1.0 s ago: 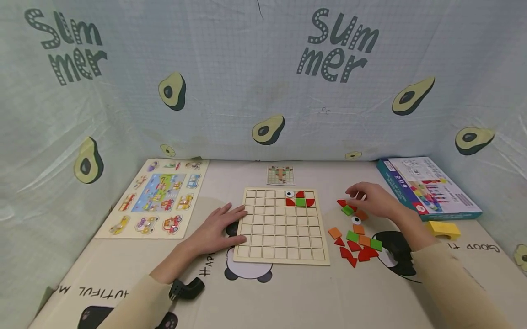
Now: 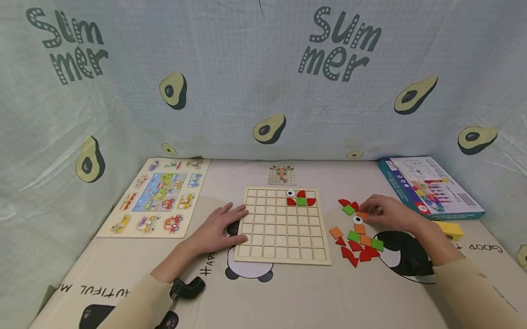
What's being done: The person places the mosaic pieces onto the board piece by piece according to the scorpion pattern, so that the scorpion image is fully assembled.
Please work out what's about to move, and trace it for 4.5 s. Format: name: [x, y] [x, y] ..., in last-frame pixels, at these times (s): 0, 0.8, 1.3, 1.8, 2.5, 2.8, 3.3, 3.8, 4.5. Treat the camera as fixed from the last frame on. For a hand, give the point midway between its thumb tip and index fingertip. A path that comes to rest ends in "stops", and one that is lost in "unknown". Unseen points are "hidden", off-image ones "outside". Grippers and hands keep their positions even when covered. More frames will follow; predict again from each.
orange square mosaic piece: [362, 216] [364, 211] [340, 200] [309, 194] [285, 198] [282, 199] stops
right hand: [357, 216] [358, 212] [336, 203] [304, 195] [280, 199] [276, 201] [276, 203] [276, 203] [292, 196]

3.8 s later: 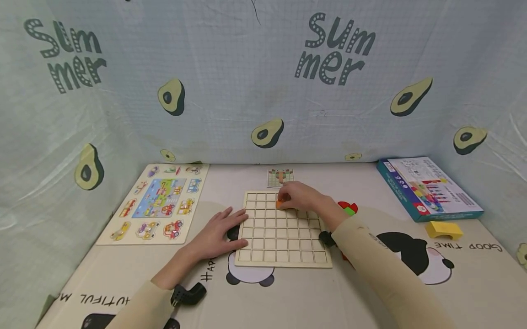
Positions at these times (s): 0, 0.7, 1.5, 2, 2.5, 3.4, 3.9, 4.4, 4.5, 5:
red quarter-circle mosaic piece: [343, 204] [343, 204] [343, 204] [343, 204] [343, 204] [343, 204] [344, 204] [341, 205] [341, 205] [330, 200]
right hand: [275, 206] [292, 199] [327, 199] [339, 203] [345, 208] [347, 211] [341, 206] [336, 207] [336, 207] [325, 202]

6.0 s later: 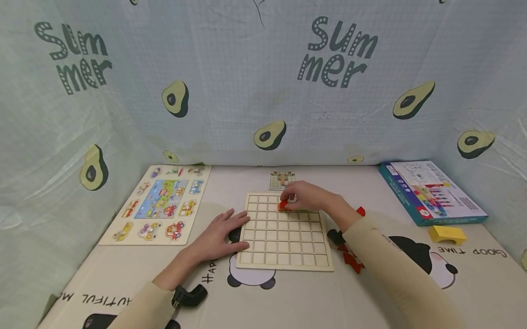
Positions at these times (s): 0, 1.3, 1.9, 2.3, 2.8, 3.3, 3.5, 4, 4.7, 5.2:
red quarter-circle mosaic piece: [282, 205] [272, 207] stops
right hand: [280, 206] [267, 208] unknown

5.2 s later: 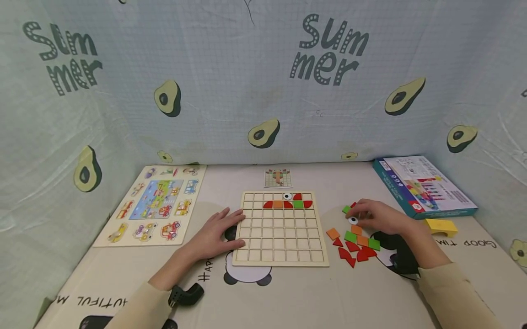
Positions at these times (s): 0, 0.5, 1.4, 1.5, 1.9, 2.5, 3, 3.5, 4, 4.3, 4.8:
white round eye mosaic piece: [353, 220] [354, 221] [352, 217] [351, 214] [337, 205] [306, 194] [290, 191] [275, 194] [270, 196] stops
right hand: [347, 222] [349, 222] [348, 219] [347, 217] [333, 207] [301, 195] [285, 195] [269, 196] [265, 196] stops

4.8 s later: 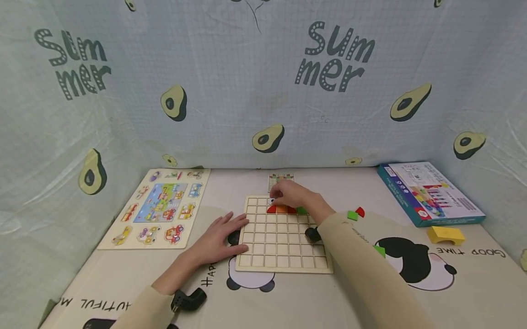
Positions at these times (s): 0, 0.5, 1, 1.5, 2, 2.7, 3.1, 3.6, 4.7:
green square mosaic piece: [352, 215] [352, 215] [352, 215] [352, 215] [352, 215] [352, 215] [352, 215] [352, 215] [303, 201]
right hand: [267, 202] [270, 201] [276, 201] [292, 202] [317, 202] [341, 213] [347, 216] [348, 216] [300, 202]

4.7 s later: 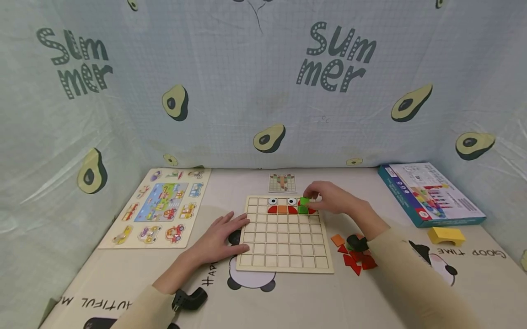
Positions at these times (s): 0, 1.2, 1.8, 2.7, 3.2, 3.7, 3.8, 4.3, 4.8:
green square mosaic piece: [304, 201] [267, 205] [261, 208] stops
right hand: [301, 202] [263, 206] [258, 209] [258, 209] [266, 203] [286, 201] [291, 202] [315, 205] [341, 206]

